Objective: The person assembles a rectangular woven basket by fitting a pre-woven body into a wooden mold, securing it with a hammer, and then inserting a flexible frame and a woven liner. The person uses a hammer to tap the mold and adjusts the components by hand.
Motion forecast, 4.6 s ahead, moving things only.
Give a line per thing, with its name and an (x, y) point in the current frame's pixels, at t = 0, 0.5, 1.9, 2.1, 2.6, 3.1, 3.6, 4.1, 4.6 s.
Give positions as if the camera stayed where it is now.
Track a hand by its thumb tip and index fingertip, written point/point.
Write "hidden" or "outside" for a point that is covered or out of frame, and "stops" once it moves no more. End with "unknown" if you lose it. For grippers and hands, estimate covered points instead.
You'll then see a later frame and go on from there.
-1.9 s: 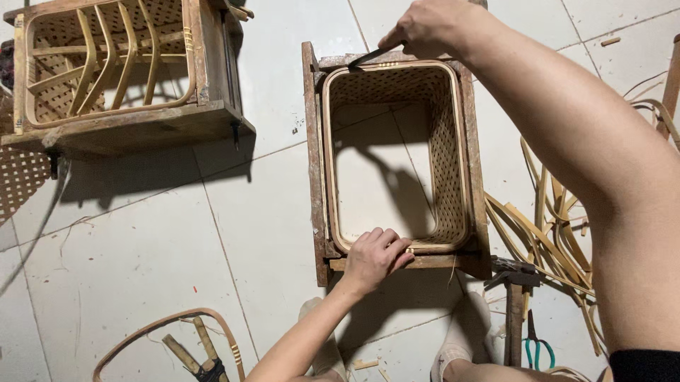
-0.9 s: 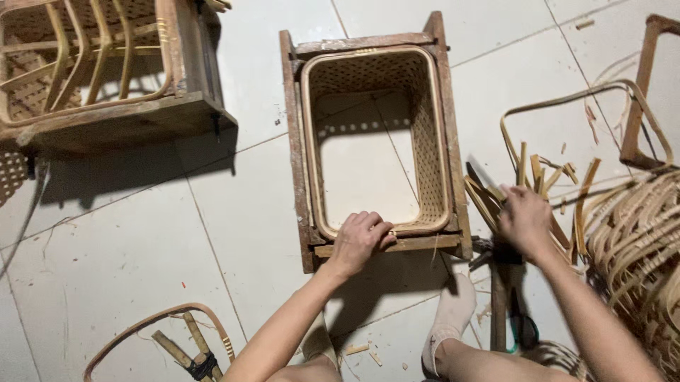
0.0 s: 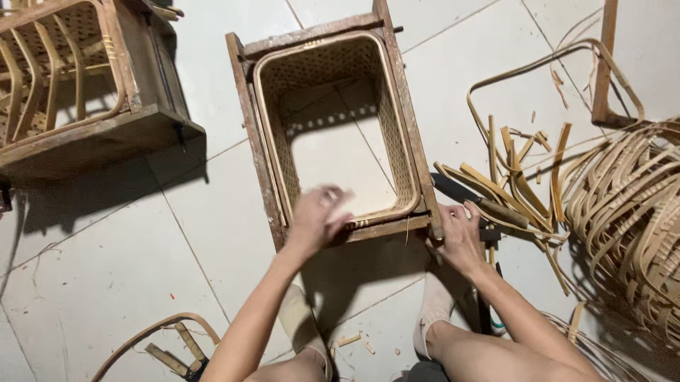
left hand: (342, 209)/(339, 191) (291, 199)/(274, 160) (293, 195)/(267, 164) (302, 208)/(274, 182) (304, 210)/(279, 185) (303, 222)/(282, 186) (307, 226)/(286, 189) (321, 266)/(294, 232) (313, 265)/(284, 232)
right hand: (428, 240)/(435, 205) (416, 183)/(424, 145) (440, 214)/(438, 217) (450, 219)/(443, 217) (456, 221)/(453, 202) (414, 189)/(420, 146) (422, 192)/(424, 150) (361, 236)/(352, 223) (353, 241)/(352, 225)

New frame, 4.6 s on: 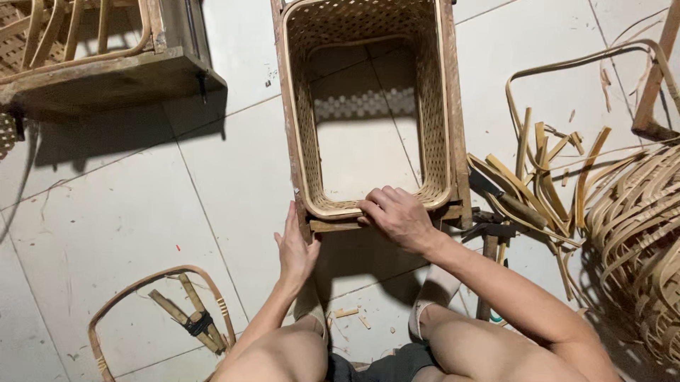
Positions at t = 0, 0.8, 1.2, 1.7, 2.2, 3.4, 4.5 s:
wooden box mold: (370, 112) (348, 116) (348, 117) (340, 111) (330, 109) (340, 113) (367, 119)
left hand: (317, 238)/(293, 201) (298, 233)/(291, 215) (294, 234)/(284, 212) (283, 233)/(262, 201) (280, 229)/(251, 200) (285, 229)/(265, 197) (292, 196)/(277, 152)
right hand: (364, 219)/(365, 203) (450, 221)/(445, 208) (455, 223)/(456, 204) (448, 206)/(441, 198) (444, 203)/(433, 195) (418, 228)/(442, 190) (432, 176)/(448, 117)

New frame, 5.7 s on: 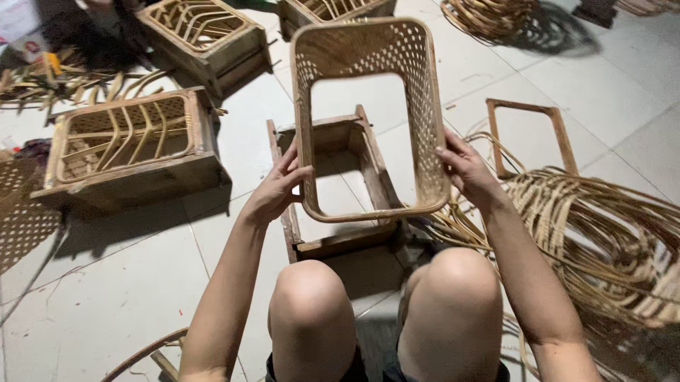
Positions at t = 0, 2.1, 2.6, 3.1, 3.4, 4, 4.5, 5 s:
rectangular woven basket body: (369, 120) outside outside hidden hidden hidden hidden hidden
wooden box mold: (336, 185) (336, 185) (336, 185) (336, 185) (328, 183) (336, 183) (330, 181) (333, 212)
right hand: (437, 152)/(436, 128) outside outside unknown

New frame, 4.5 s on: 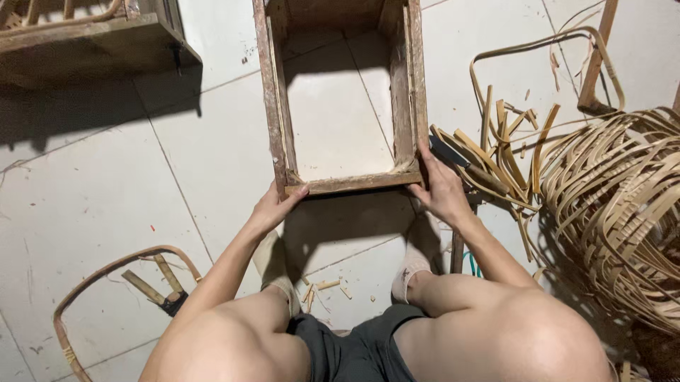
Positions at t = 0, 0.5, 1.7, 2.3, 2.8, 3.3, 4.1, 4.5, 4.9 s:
wooden box mold: (342, 87) (340, 134) (335, 190) (350, 186) (348, 188) (339, 192) (309, 183) stops
left hand: (307, 190)/(289, 174) (296, 246)/(286, 215) (342, 89)/(352, 85) (246, 57)/(274, 81) (279, 70)/(276, 78) (270, 82)/(265, 84) (243, 80)/(235, 81) (240, 79)/(232, 78) (241, 80)/(221, 74)
right hand: (408, 188)/(425, 137) (412, 245)/(418, 195) (390, 128)/(409, 91) (401, 122)/(417, 82) (401, 122)/(418, 82) (416, 78)/(403, 81) (414, 80)/(397, 75) stops

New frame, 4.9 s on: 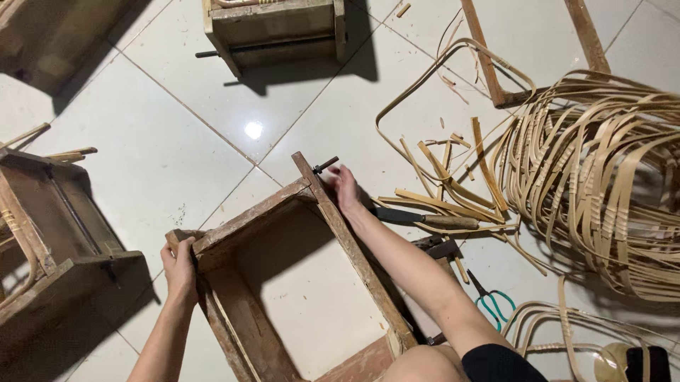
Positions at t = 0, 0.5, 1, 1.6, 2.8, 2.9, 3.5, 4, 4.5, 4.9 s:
wooden box mold: (297, 292) (296, 291) (298, 292) (302, 285) (332, 287) (331, 281) (333, 283) (269, 211) (248, 219) (234, 224)
left hand: (192, 236)/(175, 237) (189, 237)/(173, 239) (190, 237)/(184, 240) (198, 235)/(208, 245) (221, 218)/(232, 229) (222, 215)/(232, 225) (300, 357)/(265, 334) (249, 303)/(235, 288) (240, 357)/(236, 352) (233, 359)/(231, 355)
right hand: (338, 153)/(324, 154) (337, 155)/(321, 157) (339, 155)/(321, 157) (316, 166)/(318, 160) (331, 164)/(342, 156) (326, 162)/(335, 153) (425, 288)/(416, 259) (368, 238)/(366, 205) (409, 265)/(392, 261) (413, 263)/(398, 258)

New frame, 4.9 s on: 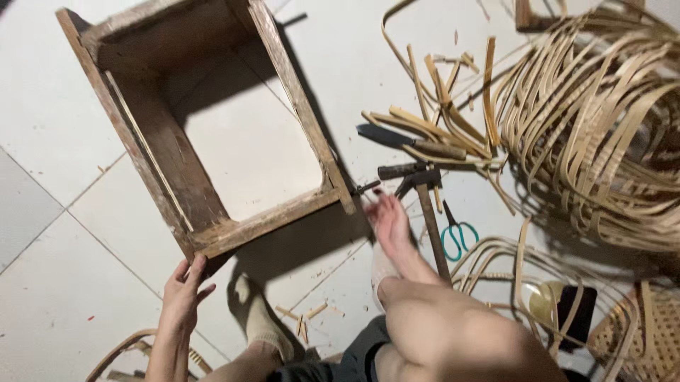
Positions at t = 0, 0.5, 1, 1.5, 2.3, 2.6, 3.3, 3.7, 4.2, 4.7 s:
wooden box mold: (207, 125) (215, 122) (224, 121) (221, 120) (223, 121) (217, 122) stops
left hand: (201, 259)/(198, 256) (210, 265)/(199, 255) (215, 263)/(203, 255) (213, 263)/(212, 256) (216, 260)/(210, 255) (213, 262)/(208, 256) (211, 265)/(207, 258) (210, 264)/(208, 258) (209, 267)/(207, 262) (207, 278)/(204, 265)
right hand: (390, 192)/(376, 186) (393, 192)/(376, 187) (410, 236)/(399, 240) (470, 366)/(459, 367) (398, 170)/(381, 167) (391, 195)/(374, 191) (386, 193)/(373, 192) (388, 194)/(374, 190) (388, 196)/(374, 192) (388, 198)/(374, 196)

